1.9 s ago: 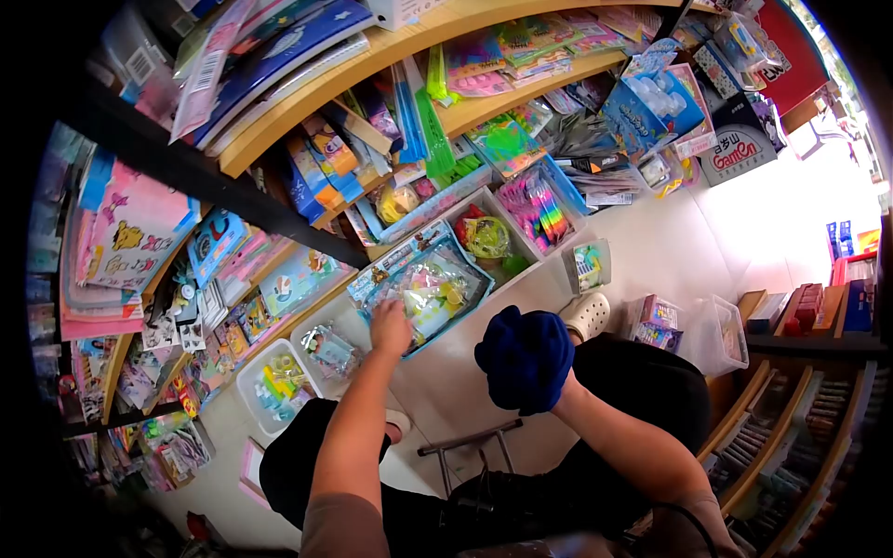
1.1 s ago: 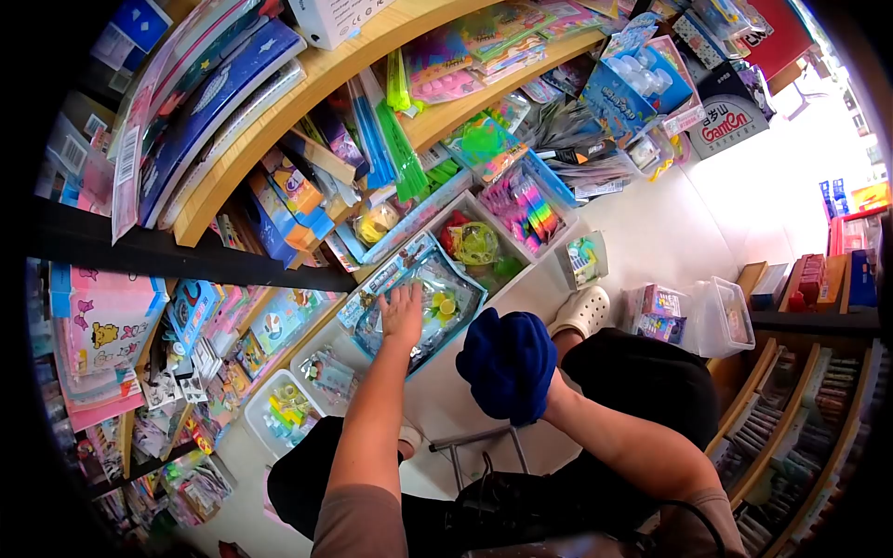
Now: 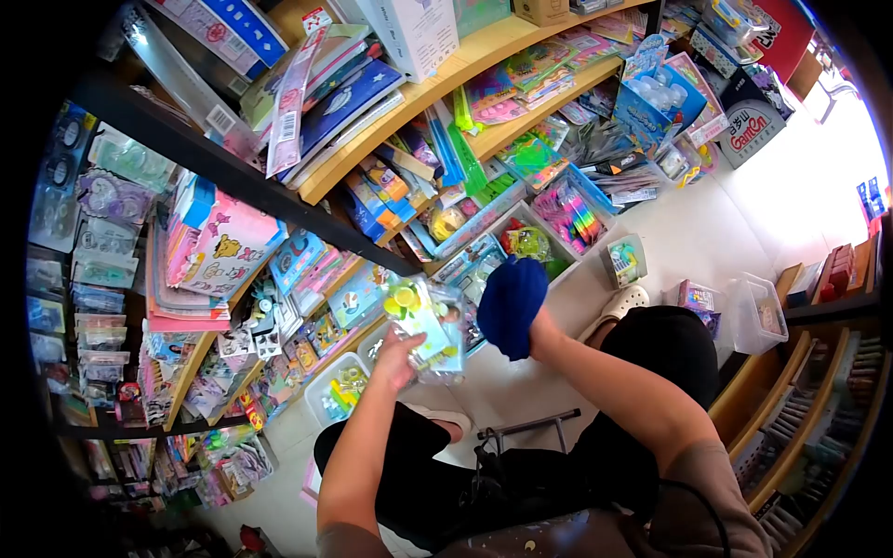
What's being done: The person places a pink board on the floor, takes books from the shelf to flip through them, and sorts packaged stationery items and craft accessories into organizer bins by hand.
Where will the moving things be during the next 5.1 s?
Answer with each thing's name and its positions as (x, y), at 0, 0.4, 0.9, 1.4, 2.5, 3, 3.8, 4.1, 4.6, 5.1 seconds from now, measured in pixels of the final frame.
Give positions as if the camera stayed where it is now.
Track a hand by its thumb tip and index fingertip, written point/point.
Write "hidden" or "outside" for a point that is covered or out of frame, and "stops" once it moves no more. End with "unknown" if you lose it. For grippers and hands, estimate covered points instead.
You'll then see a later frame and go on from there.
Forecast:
dark blue cloth: (512, 304) (539, 338) (498, 374) (521, 376) (519, 385) (516, 382) (512, 392) (508, 396) (453, 386) (444, 403)
lemon-print stationery packets: (424, 328) (477, 347) (420, 369) (397, 353) stops
small clear plastic wrapper: hidden hidden hidden hidden hidden (462, 305) (469, 306) (472, 329) (484, 311) (645, 274)
left hand: (429, 337)/(419, 317) (465, 367)/(464, 343) (418, 373)/(410, 365) (441, 335)/(429, 323) (462, 310)/(454, 301) (464, 301)/(460, 302) (461, 334)/(460, 324) (474, 344)/(474, 340) (480, 303)/(478, 303) (646, 276)/(645, 273)
right hand: (504, 287)/(496, 295) (504, 337)/(494, 324) (467, 382)/(459, 373) (499, 382)/(489, 368) (506, 382)/(495, 366) (505, 381)/(497, 361) (514, 384)/(506, 380) (509, 385)/(503, 385) (463, 387)/(456, 389) (468, 399)/(459, 399)

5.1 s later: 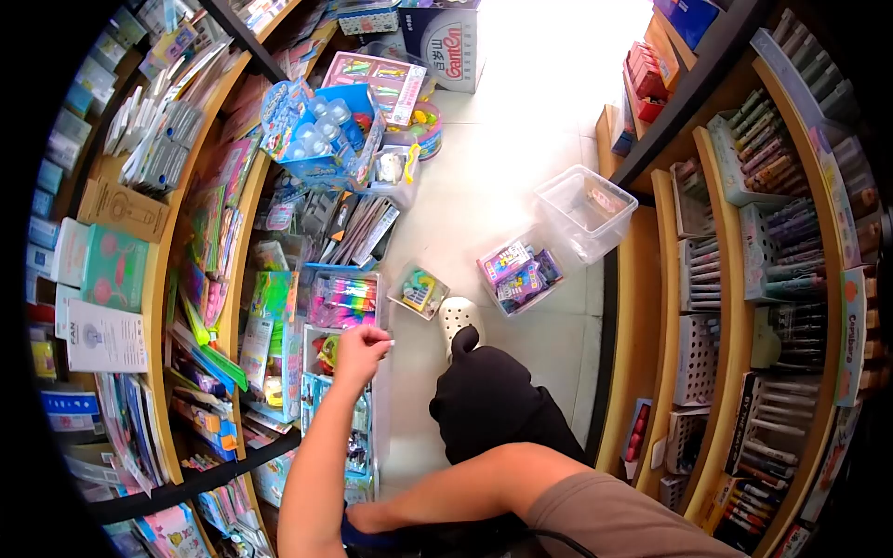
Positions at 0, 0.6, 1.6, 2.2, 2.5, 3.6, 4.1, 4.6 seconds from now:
dark blue cloth: (360, 531) (325, 506) (415, 494) (370, 436) (353, 432) stops
dark patterned stationery packet: hidden hidden (351, 437) (311, 506) (333, 550) outside outside outside
small clear plastic wrapper: (386, 342) (493, 275) hidden hidden hidden hidden hidden hidden
left hand: (389, 343)/(386, 341) (496, 280)/(491, 273) (344, 427)/(333, 428) (311, 509)/(298, 500) (338, 549)/(318, 539) outside outside outside
right hand: (345, 535)/(350, 533) (359, 518)/(360, 518) (396, 491)/(403, 492) (349, 462)/(344, 449) (333, 552)/(312, 516) outside/(357, 556) (329, 554)/(328, 547) (346, 537)/(347, 536)

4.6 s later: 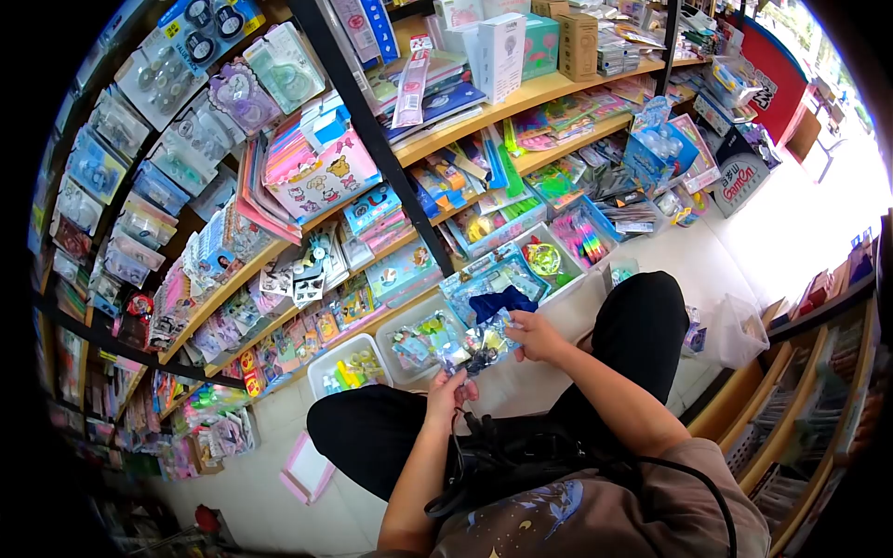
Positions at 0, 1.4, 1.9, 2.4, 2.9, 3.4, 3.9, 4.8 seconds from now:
dark blue cloth: (501, 303) (501, 303) (501, 303) (500, 311) (486, 353) (481, 360) (475, 358) (484, 347)
dark patterned stationery packet: (479, 346) (461, 345) (436, 332) stops
pale green stationery packet: (513, 284) (513, 284) (513, 284) (513, 284) (513, 284) (510, 276) (504, 285) (500, 298)
pale pink stationery packet: hidden hidden hidden hidden (495, 288) (495, 288) (501, 294) (472, 283)
left hand: (466, 371)/(467, 365) (382, 302)/(383, 304) (387, 307)/(382, 305) (386, 293)/(383, 291) (482, 344)/(474, 323) (481, 369)/(487, 350) (480, 362)/(484, 345) (461, 298)/(464, 311)
right hand: (504, 329)/(501, 330) (465, 342)/(454, 332) (444, 337)/(455, 324) (488, 313)/(492, 299) (486, 325)/(482, 329) (506, 295)/(518, 270) (499, 293)/(517, 277) (502, 293)/(497, 283)

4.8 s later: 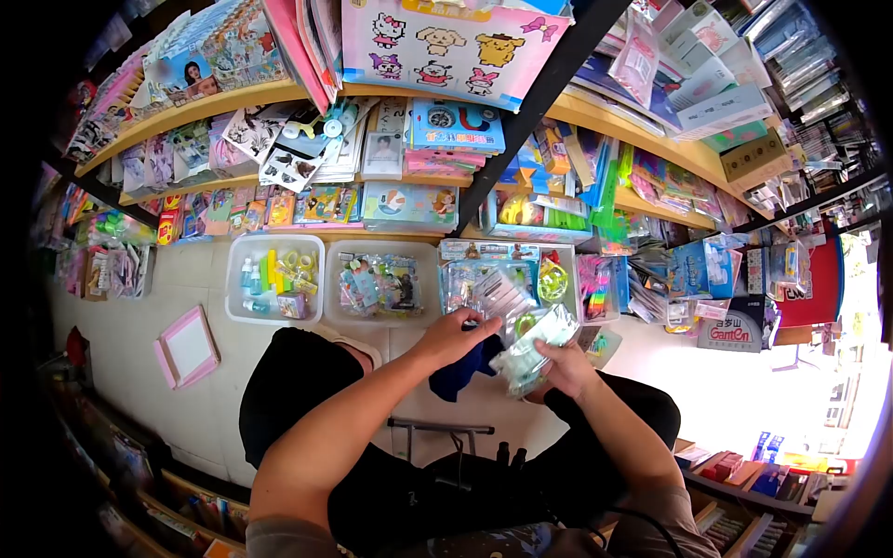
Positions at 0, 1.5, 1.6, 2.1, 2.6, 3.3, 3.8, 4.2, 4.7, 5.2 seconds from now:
dark blue cloth: (465, 367) (508, 372) (487, 366) (411, 400) (402, 385) (414, 370) (418, 368) (441, 369) (477, 379) (481, 393)
pale green stationery packet: (534, 350) (516, 350) (503, 366) (467, 328) (389, 284) stops
clear bluish stationery packet: (462, 289) (462, 289) (462, 289) (462, 289) (462, 289) (464, 287) (487, 288) (500, 310) (509, 390) (504, 380)
left hand: (493, 322)/(476, 326) (524, 343)/(515, 337) (513, 347)/(502, 332) (461, 412)/(461, 401) (447, 403)/(450, 394) (451, 392)/(451, 384) (453, 392)/(452, 378) (467, 344)/(455, 335) (514, 391)/(503, 374) (480, 352)/(484, 360)
right hand: (538, 342)/(535, 323) (518, 353)/(520, 339) (506, 362)/(502, 343) (463, 321)/(462, 310) (467, 288)/(478, 284) (452, 314)/(479, 294) (488, 303)/(492, 297) (514, 323)/(508, 313) (499, 434)/(492, 405) (488, 413)/(493, 389)

